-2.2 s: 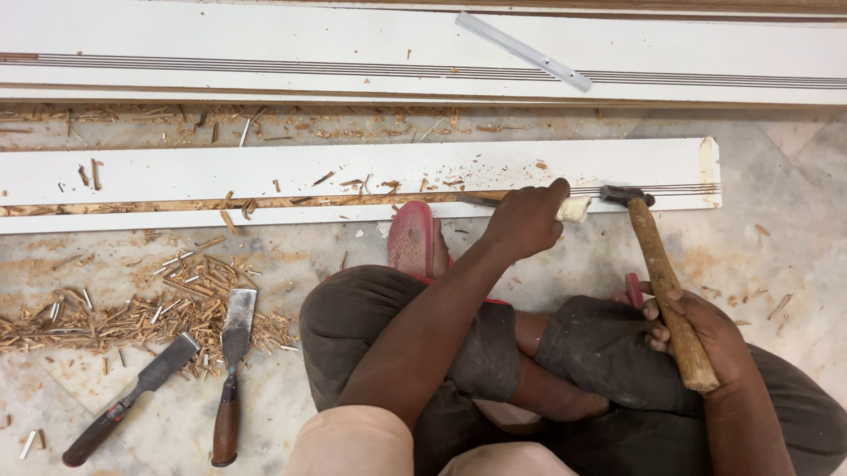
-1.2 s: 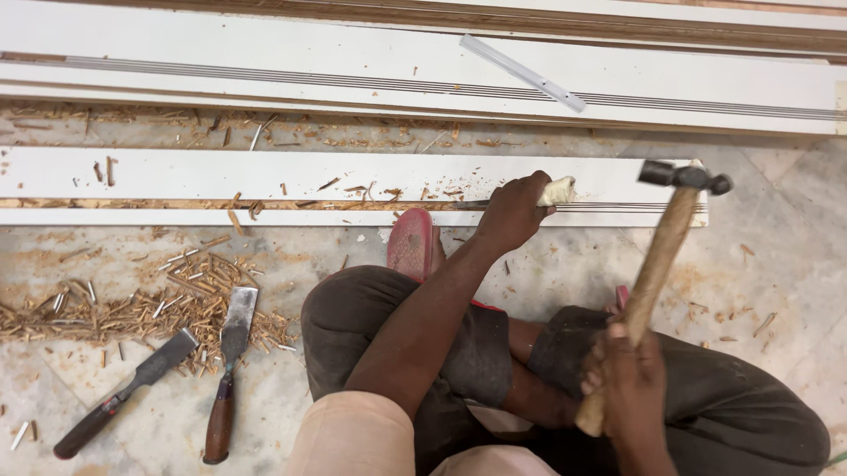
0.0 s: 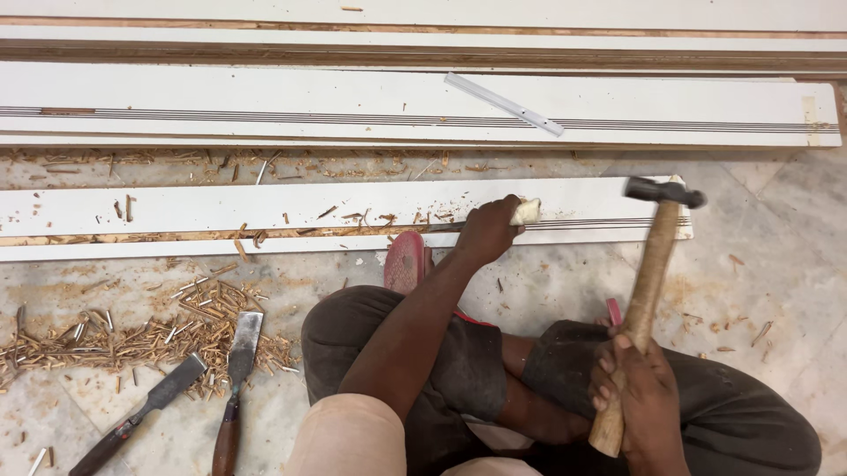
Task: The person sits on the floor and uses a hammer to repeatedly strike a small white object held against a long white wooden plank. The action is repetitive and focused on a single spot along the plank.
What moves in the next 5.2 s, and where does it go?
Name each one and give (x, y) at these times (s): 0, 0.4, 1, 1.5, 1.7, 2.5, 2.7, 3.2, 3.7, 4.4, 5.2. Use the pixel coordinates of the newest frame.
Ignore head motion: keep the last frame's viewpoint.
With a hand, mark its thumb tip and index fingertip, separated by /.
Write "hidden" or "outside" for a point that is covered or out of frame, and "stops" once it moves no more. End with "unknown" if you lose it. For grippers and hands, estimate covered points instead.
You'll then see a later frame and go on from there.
ball-peen hammer with wooden handle: (643, 297) (647, 304) (626, 290) (578, 309) (643, 288) (593, 303) (639, 303) (644, 295) (648, 286) (563, 323) (683, 289)
chisel with white-taped handle: (490, 221) (493, 220) (493, 216) (493, 218) (494, 218) (493, 221) (495, 223) (494, 217) (492, 214) (468, 214) (496, 217)
left hand: (524, 229)/(516, 210) (529, 227)/(519, 209) (529, 224)/(518, 208) (519, 229)/(519, 209) (517, 228)/(518, 208) (519, 232)/(518, 213) (521, 234)/(519, 215) (526, 225)/(520, 206) (519, 224)/(513, 203) (493, 220)/(484, 204) (529, 228)/(519, 210)
right hand: (618, 335)/(607, 336) (626, 339)/(612, 336) (599, 335)/(589, 322) (571, 345)/(568, 336) (603, 336)/(599, 329) (572, 345)/(569, 335) (615, 341)/(603, 335) (465, 330)/(467, 322) (617, 342)/(615, 335) (551, 349)/(547, 347) (628, 341)/(631, 334)

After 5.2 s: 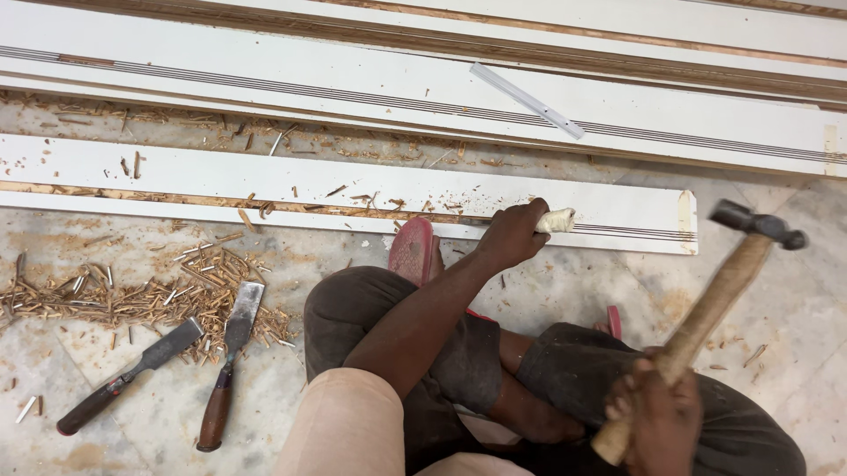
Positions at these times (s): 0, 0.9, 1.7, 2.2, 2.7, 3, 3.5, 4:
ball-peen hammer with wooden handle: (701, 319) (710, 317) (609, 332) (624, 326) (650, 326) (584, 336) (589, 334) (604, 335)
chisel with white-taped handle: (516, 222) (513, 222) (508, 223) (508, 223) (505, 223) (502, 224) stops
left hand: (548, 237)/(540, 218) (542, 234)/(535, 217) (539, 235)/(530, 216) (538, 241)/(531, 219) (535, 242)/(529, 220) (531, 241)/(527, 219) (529, 239)/(525, 221) (530, 247)/(523, 227)
right hand: (639, 364)/(641, 357) (649, 367)/(652, 354) (588, 378)/(586, 362) (595, 368)/(592, 353) (616, 365)/(610, 355) (564, 369)/(560, 359) (573, 366)/(566, 358) (583, 366)/(578, 356)

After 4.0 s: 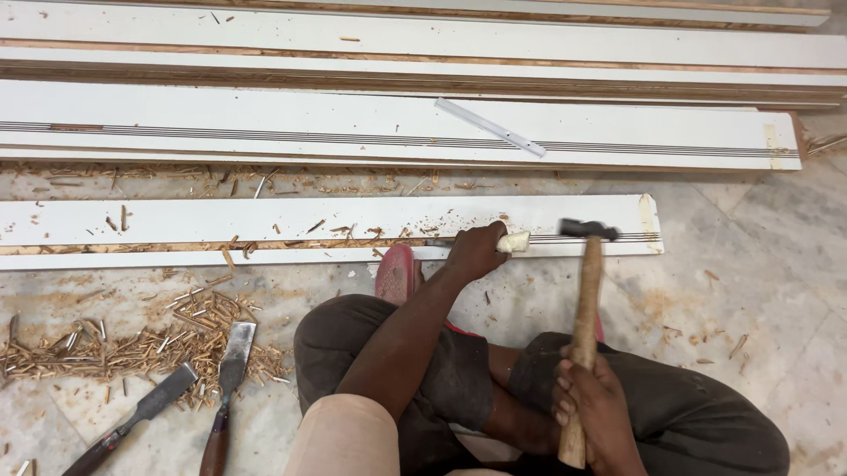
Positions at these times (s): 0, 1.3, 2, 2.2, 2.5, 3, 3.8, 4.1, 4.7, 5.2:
ball-peen hammer with wooden handle: (584, 331) (563, 350) (583, 344) (616, 326) (556, 335) (561, 336) (609, 327) (597, 326) (591, 323) (588, 321)
chisel with white-taped handle: (478, 243) (455, 240) (481, 239) (480, 238) (477, 238) (474, 237) (464, 214) (494, 218) (504, 216) (503, 216)
left hand: (509, 258)/(501, 240) (476, 244)/(475, 233) (516, 254)/(508, 237) (508, 248)/(506, 233) (503, 247)/(503, 231) (499, 248)/(500, 227) (496, 212)/(484, 182) (529, 228)/(517, 196) (525, 221)/(527, 196) (525, 222)/(525, 193)
right hand: (567, 363)/(562, 354) (552, 374)/(545, 368) (569, 370)/(561, 364) (592, 367)/(588, 354) (534, 369)/(534, 360) (547, 371)/(540, 358) (588, 357)/(586, 344) (575, 357)/(572, 337) (569, 353)/(569, 327) (566, 352)/(566, 330)

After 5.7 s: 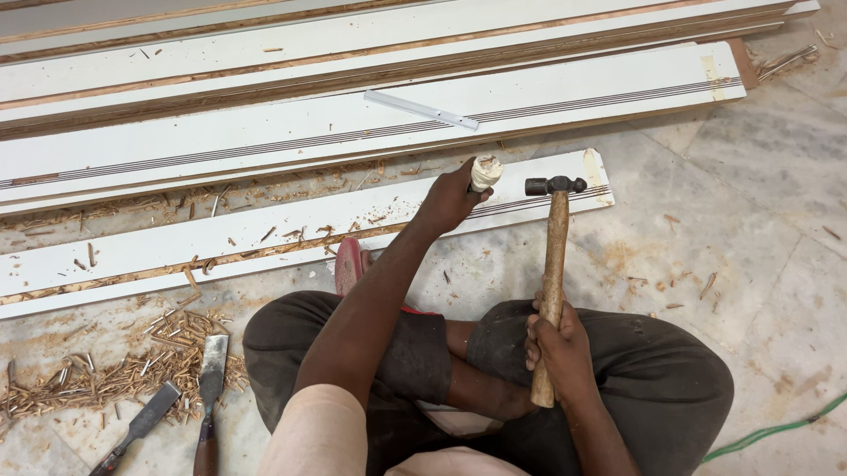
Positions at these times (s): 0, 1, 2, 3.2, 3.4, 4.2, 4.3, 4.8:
ball-peen hammer with wooden handle: (552, 280) (550, 280) (601, 256) (741, 217) (570, 278) (648, 246) (642, 253) (598, 278)
left hand: (491, 193)/(483, 160) (493, 196)/(480, 159) (493, 198)/(487, 181) (491, 204)/(486, 194) (488, 205)/(486, 197) (481, 199)/(476, 182) (485, 197)/(483, 175) (476, 196)/(470, 168)
right hand: (531, 316)/(532, 297) (531, 317)/(533, 297) (587, 315)/(595, 295) (654, 295)/(662, 287) (554, 308)/(557, 313) (611, 286)/(612, 276) (609, 292)/(609, 282) (573, 315)/(573, 306)

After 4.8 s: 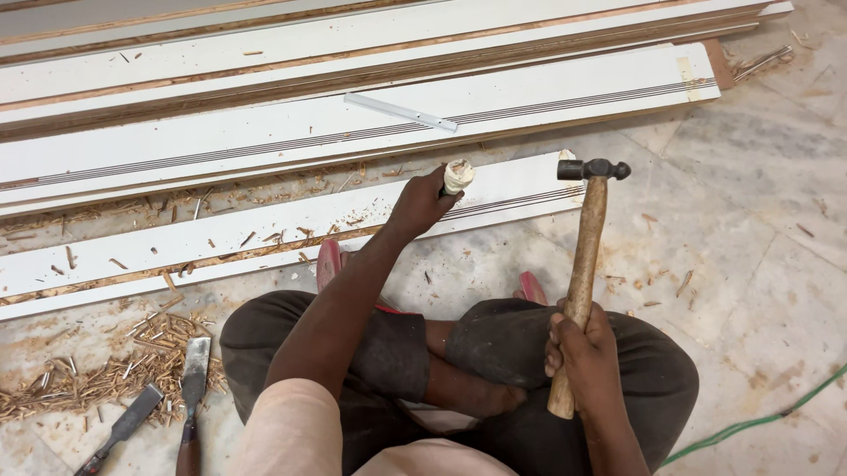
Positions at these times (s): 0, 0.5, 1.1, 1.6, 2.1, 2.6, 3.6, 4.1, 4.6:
ball-peen hammer with wooden handle: (581, 278) (560, 285) (545, 285) (547, 263) (531, 280) (530, 282) (595, 230) (544, 264) (548, 271)
chisel with white-taped handle: (442, 196) (438, 197) (434, 199) (438, 200) (435, 200) (432, 201) (459, 196) (467, 198) (456, 201)
left hand: (463, 196)/(456, 168) (459, 195)/(452, 175) (458, 196)/(451, 178) (460, 199)/(453, 180) (457, 196)/(452, 178) (455, 197)/(449, 176) (473, 203)/(469, 192) (474, 205)/(474, 194) (464, 209)/(465, 197)
right hand: (556, 315)/(557, 306) (538, 324)/(539, 311) (525, 329)/(526, 315) (527, 325)/(529, 300) (515, 337)/(515, 307) (515, 338)/(516, 315) (551, 295)/(562, 288) (539, 302)/(548, 281) (532, 306)/(537, 298)

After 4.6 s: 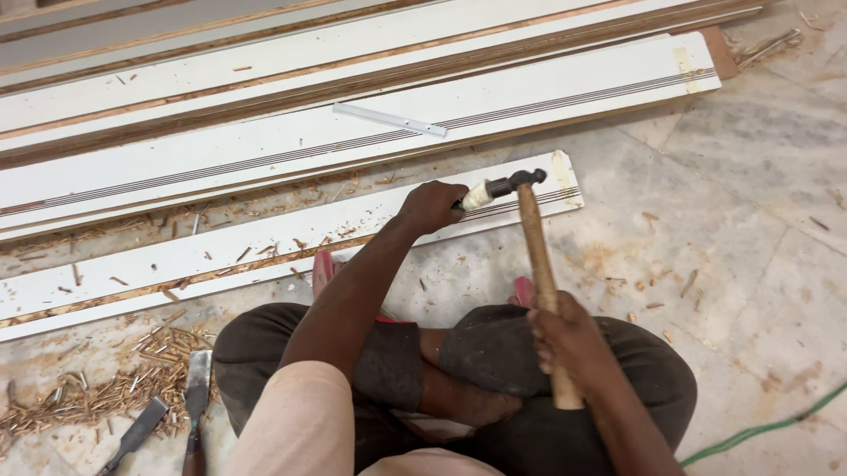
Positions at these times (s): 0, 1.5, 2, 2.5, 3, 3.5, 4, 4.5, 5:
ball-peen hammer with wooden handle: (544, 278) (540, 256) (577, 252) (609, 230) (605, 227) (533, 262) (524, 266) (507, 280) (542, 250)
chisel with white-taped handle: (453, 208) (440, 199) (450, 198) (450, 198) (447, 199) (448, 200) (445, 197) (413, 214) (427, 199)
left hand: (461, 215)/(462, 203) (459, 204)/(454, 191) (463, 206)/(457, 194) (461, 206)/(458, 195) (459, 206)/(454, 196) (456, 208)/(456, 195) (452, 206)/(449, 195) (418, 216)/(420, 210) (443, 206)/(435, 191)
right hand: (527, 314)/(534, 306) (526, 308)/(526, 293) (555, 300)/(557, 286) (566, 285)/(572, 275) (557, 284)/(563, 281) (525, 290)/(529, 282) (509, 301)/(510, 295) (498, 300)/(498, 295) (525, 279)/(524, 275)

